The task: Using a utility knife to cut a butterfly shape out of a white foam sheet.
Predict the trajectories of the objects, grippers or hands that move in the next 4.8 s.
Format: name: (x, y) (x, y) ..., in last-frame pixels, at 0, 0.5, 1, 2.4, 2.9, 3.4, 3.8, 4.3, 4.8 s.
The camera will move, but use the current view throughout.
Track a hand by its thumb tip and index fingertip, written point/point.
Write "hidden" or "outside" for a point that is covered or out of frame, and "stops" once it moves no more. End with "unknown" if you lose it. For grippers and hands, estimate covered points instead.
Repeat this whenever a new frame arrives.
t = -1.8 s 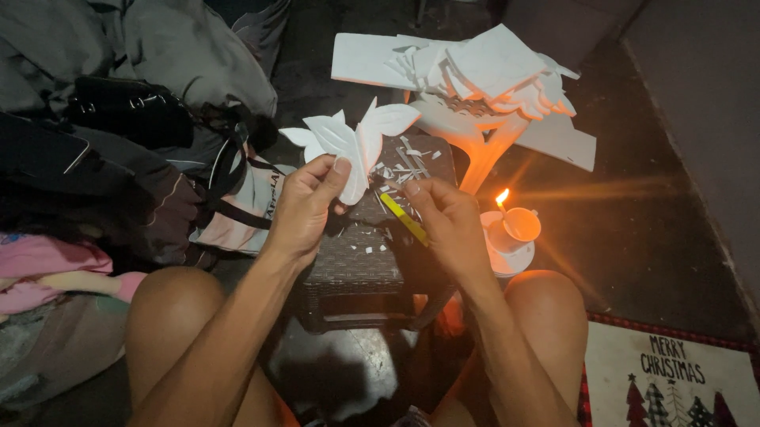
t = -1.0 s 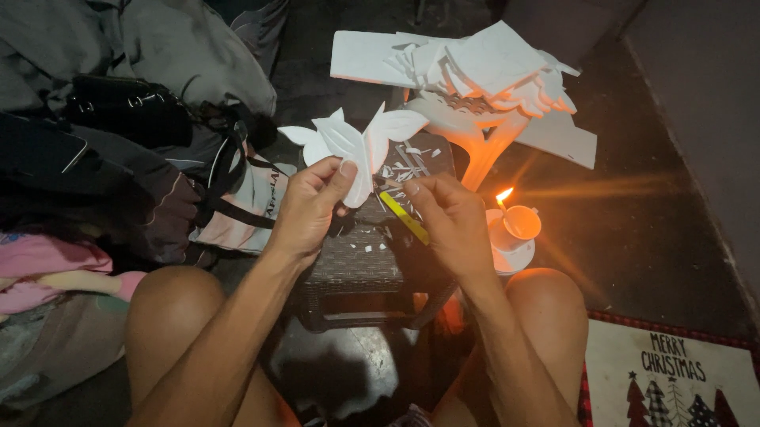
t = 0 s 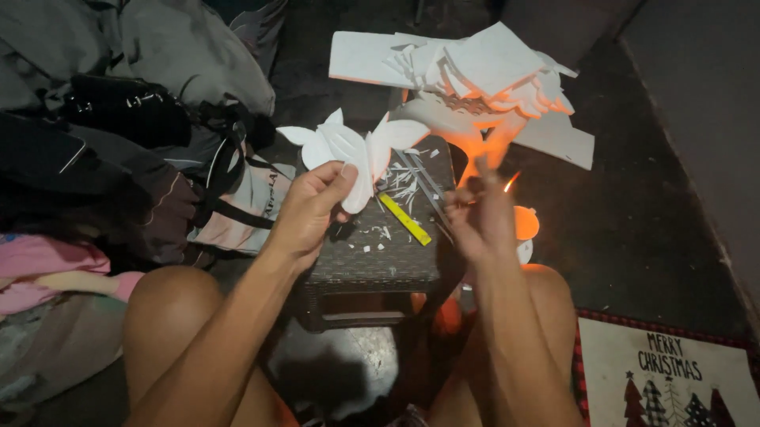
hot glue stick with blackened tip: (482, 168) (452, 168) (461, 156) (454, 153) (449, 152) (449, 152) (444, 155) (441, 157) (436, 160)
left hand: (352, 166)/(365, 175) (359, 173)/(373, 182) (354, 171)/(366, 181) (347, 167)/(355, 177) (350, 168)/(352, 184) stops
right hand: (482, 156)/(484, 177) (398, 163)/(417, 187) (412, 158)/(447, 181) (396, 177)/(436, 188) (388, 181)/(433, 190) stops

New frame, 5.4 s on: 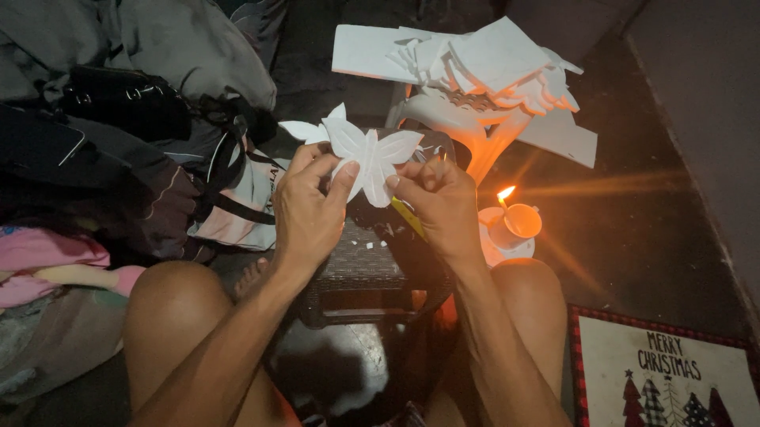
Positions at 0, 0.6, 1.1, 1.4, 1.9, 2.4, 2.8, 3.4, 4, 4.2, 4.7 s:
hot glue stick with blackened tip: (444, 160) (453, 159) (452, 172) (452, 171) (454, 172) (453, 173) (457, 173) (456, 173) (453, 176) (451, 176) (448, 173)
right hand: (391, 180)/(432, 187) (392, 173)/(434, 186) (396, 171)/(438, 186) stops

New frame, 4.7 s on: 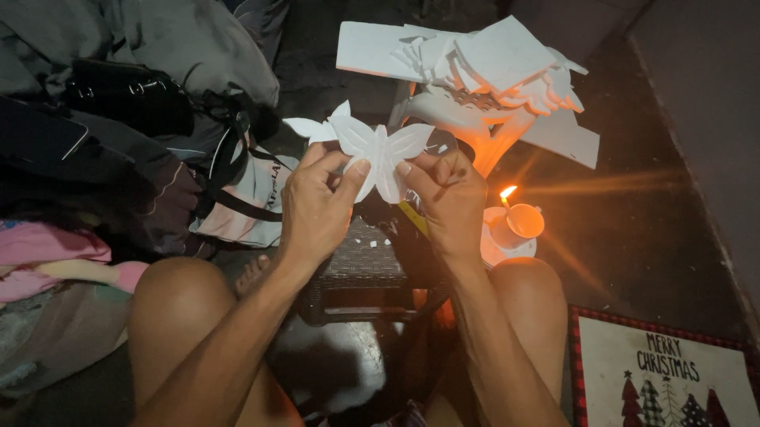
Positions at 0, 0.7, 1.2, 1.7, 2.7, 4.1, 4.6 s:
white foam butterfly: (380, 155) (382, 158) (381, 157) (364, 148) (317, 123) (322, 126) (309, 127)
hot glue stick with blackened tip: (452, 172) (456, 171) (458, 169) (467, 170) (531, 180) (520, 203) (522, 202)
left hand: (364, 160)/(367, 173) (365, 165)/(367, 178) (366, 164)/(369, 177) (349, 152)/(353, 159) (315, 152)/(318, 149) (321, 167)/(326, 154) (318, 155)/(323, 145)
right hand: (404, 166)/(440, 188) (408, 166)/(438, 186) (408, 167)/(439, 188) (416, 160)/(449, 185) (533, 192)/(535, 190) (531, 211)/(534, 212) (532, 207)/(535, 208)

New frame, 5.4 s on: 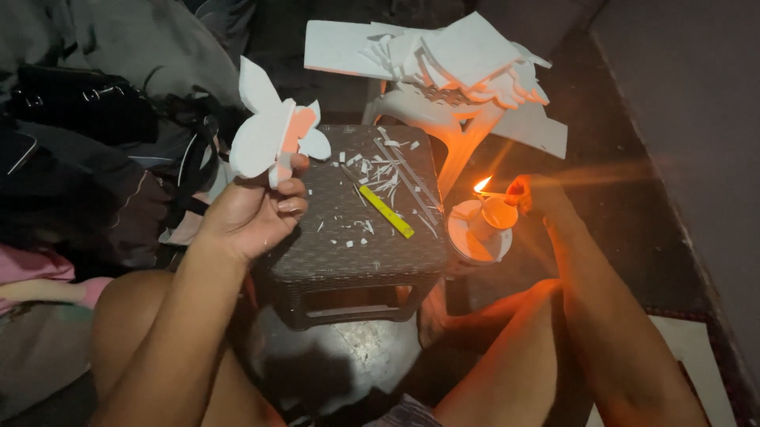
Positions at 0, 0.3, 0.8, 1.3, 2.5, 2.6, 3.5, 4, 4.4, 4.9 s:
white foam butterfly: (273, 128) (275, 128) (276, 130) (278, 128) (289, 136) (289, 136) (304, 142) stops
hot glue stick with blackened tip: (498, 196) (499, 191) (499, 191) (501, 194) (420, 148) (395, 142) (355, 139) (348, 145) stops
left hand: (284, 159)/(285, 149) (285, 160)/(286, 148) (282, 156)/(288, 144) (282, 155)/(286, 150) (299, 166)/(303, 154) (299, 166)/(304, 154) (303, 171)/(315, 156) stops
right hand: (503, 201)/(511, 193) (506, 198)/(516, 191) (517, 197)/(509, 198) (509, 198)/(512, 198) (428, 154)/(418, 143) (433, 142)/(406, 145) (379, 135)/(372, 149) (366, 138)/(366, 153) (363, 138)/(364, 152) (363, 140)/(362, 147)

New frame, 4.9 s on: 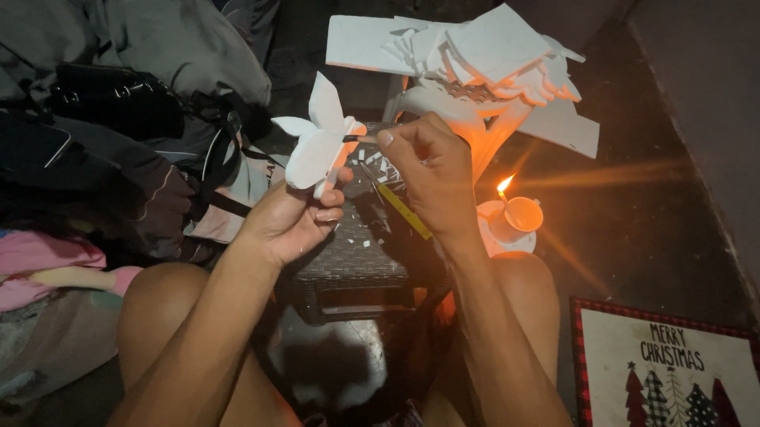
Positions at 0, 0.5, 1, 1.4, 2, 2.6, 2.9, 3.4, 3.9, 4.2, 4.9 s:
hot glue stick with blackened tip: (365, 139) (365, 138) (374, 138) (379, 135) (379, 136) (366, 147) (366, 148) (365, 157) (365, 159) (367, 147) (364, 146)
right hand: (381, 137)/(380, 144) (380, 140)/(377, 136) (381, 141)/(381, 126) (386, 141)/(386, 126) (384, 144)/(385, 129) (371, 162)/(372, 146) (374, 161)/(375, 145) (376, 163)/(373, 151) (386, 157)/(373, 172) (391, 149)/(372, 164) (388, 149)/(371, 158)

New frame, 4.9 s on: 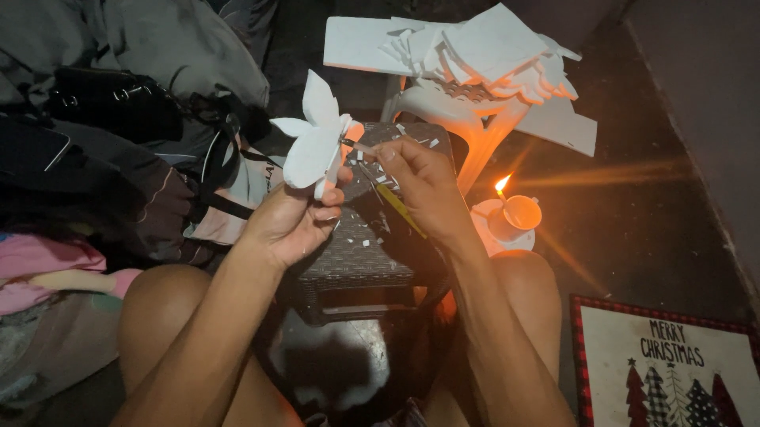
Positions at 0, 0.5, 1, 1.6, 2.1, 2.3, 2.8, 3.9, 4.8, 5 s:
white foam butterfly: (322, 139) (321, 139) (322, 141) (323, 144) (331, 146) (318, 142) (316, 138) (360, 154) (355, 136) (356, 138)
hot glue stick with blackened tip: (361, 147) (360, 152) (365, 152) (361, 162) (364, 177) (354, 216) (417, 119) (435, 145) (421, 126) (434, 115)
left hand: (325, 172)/(335, 156) (322, 170)/(333, 158) (325, 171)/(340, 164) (328, 179)/(333, 163) (331, 184)/(333, 165) (327, 177)/(333, 163) (329, 167)/(343, 151) (313, 149)/(335, 166) (349, 170)/(350, 181) (348, 171)/(348, 181)
right hand: (385, 150)/(367, 158) (381, 155)/(371, 167) (376, 158)/(375, 158) (366, 168)/(366, 162) (379, 175)/(377, 194) (370, 202)/(373, 220) (436, 132)/(410, 133) (395, 160)/(405, 153) (434, 136)/(423, 122) (441, 134)/(441, 118)

